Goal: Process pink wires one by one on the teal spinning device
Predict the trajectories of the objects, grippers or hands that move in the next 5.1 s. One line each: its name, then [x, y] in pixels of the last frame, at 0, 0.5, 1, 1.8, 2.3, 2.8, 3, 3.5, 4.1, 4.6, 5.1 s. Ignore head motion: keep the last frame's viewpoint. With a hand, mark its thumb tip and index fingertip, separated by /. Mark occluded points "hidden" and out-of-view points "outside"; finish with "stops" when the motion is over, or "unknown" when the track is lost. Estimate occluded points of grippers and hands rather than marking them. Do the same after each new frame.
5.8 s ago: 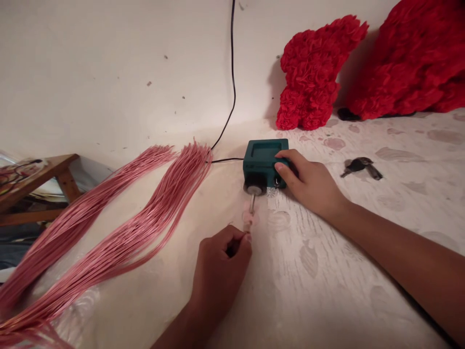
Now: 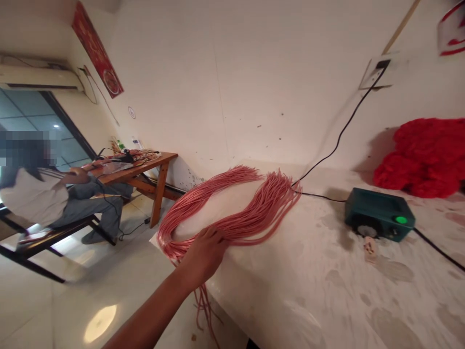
single pink wire: hidden [233, 247] [244, 239] [313, 294] [355, 312] outside outside outside outside outside outside
left hand: [222, 249]/[227, 253] [231, 249]/[231, 249] [238, 234]/[240, 240] [296, 280]/[304, 300] [352, 326]/[353, 326] outside outside outside outside outside outside

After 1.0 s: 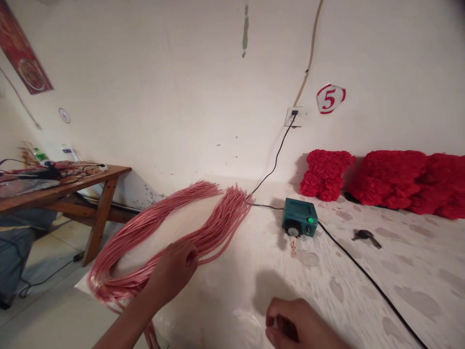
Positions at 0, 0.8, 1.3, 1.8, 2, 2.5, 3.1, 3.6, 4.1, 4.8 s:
single pink wire: [198, 260] [251, 300] [273, 305] outside outside outside outside outside outside outside
left hand: [191, 256]/[193, 262] [240, 290]/[246, 307] [268, 318]/[272, 318] [291, 348]/outside outside outside outside outside outside outside
right hand: [266, 338]/[270, 342] [262, 292]/[256, 291] unknown

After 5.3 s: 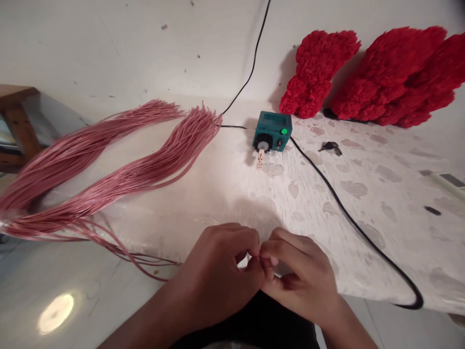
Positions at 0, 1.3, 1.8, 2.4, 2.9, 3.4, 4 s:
single pink wire: [259, 257] [258, 230] [233, 279] [274, 274] [274, 275] [238, 312] [263, 276]
left hand: [250, 258]/[248, 270] [199, 213]/[189, 218] [239, 224]/[237, 229] [269, 276]/[273, 279] [265, 269]/[268, 285] [251, 268]/[247, 288] [259, 276]/[254, 300]
right hand: [268, 255]/[264, 265] [328, 221]/[315, 230] [321, 234]/[307, 228] [281, 276]/[280, 280] [285, 272]/[284, 285] [295, 272]/[299, 284] [278, 275]/[268, 286]

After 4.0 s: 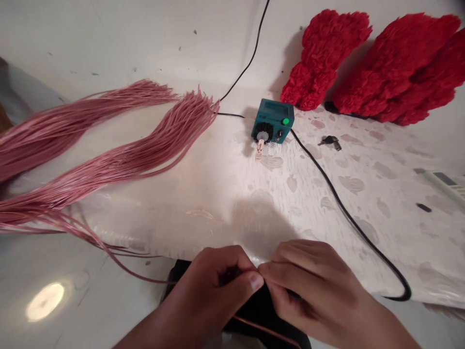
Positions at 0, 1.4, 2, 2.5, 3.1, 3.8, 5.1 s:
single pink wire: [259, 273] [259, 277] [259, 275] [231, 298] [259, 277] [262, 283] [212, 150]
left hand: [255, 274]/[248, 299] [249, 276]/[244, 299] [253, 272]/[250, 296] [240, 265]/[233, 289] [251, 273]/[247, 295] [251, 277]/[246, 301] [245, 119]/[242, 128]
right hand: [275, 273]/[264, 285] [275, 276]/[282, 296] [277, 270]/[271, 287] [292, 252]/[289, 265] [275, 270]/[270, 290] [281, 276]/[283, 296] [287, 118]/[284, 112]

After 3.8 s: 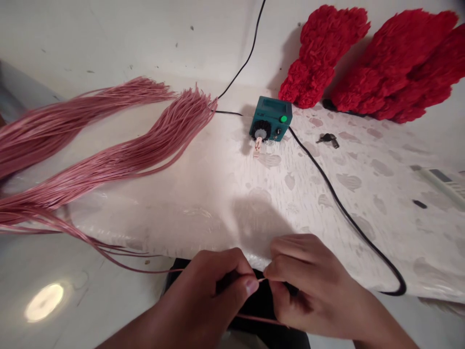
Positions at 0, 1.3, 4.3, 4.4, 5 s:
single pink wire: [260, 280] [210, 148] hidden hidden hidden
left hand: [249, 274]/[244, 299] [243, 117]/[240, 126] unknown
right hand: [278, 273]/[281, 293] [286, 115]/[283, 110] [168, 155]/[169, 151] [172, 157]/[172, 153] [165, 142]/[162, 137]

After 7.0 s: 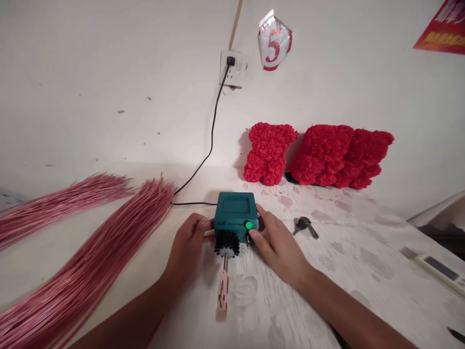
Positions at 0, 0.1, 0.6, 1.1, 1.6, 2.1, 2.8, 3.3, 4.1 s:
single pink wire: [160, 325] [156, 330] [156, 332] [161, 329] [232, 258] [237, 261] [243, 267] [241, 263] [244, 266]
left hand: [209, 217]/[207, 230] [209, 217]/[208, 230] [212, 221]/[212, 232] [216, 226]/[214, 237] [228, 262]/[230, 270] [233, 263]/[232, 273] [238, 272]/[235, 283] [233, 265]/[230, 281] [235, 267]/[234, 283]
right hand: [252, 230]/[252, 205] [253, 228]/[253, 204] [258, 233]/[250, 213] [259, 229]/[252, 214] [266, 235]/[254, 226] [246, 264]/[243, 274] [253, 274]/[259, 287] [259, 261]/[255, 263] [257, 270]/[259, 282]

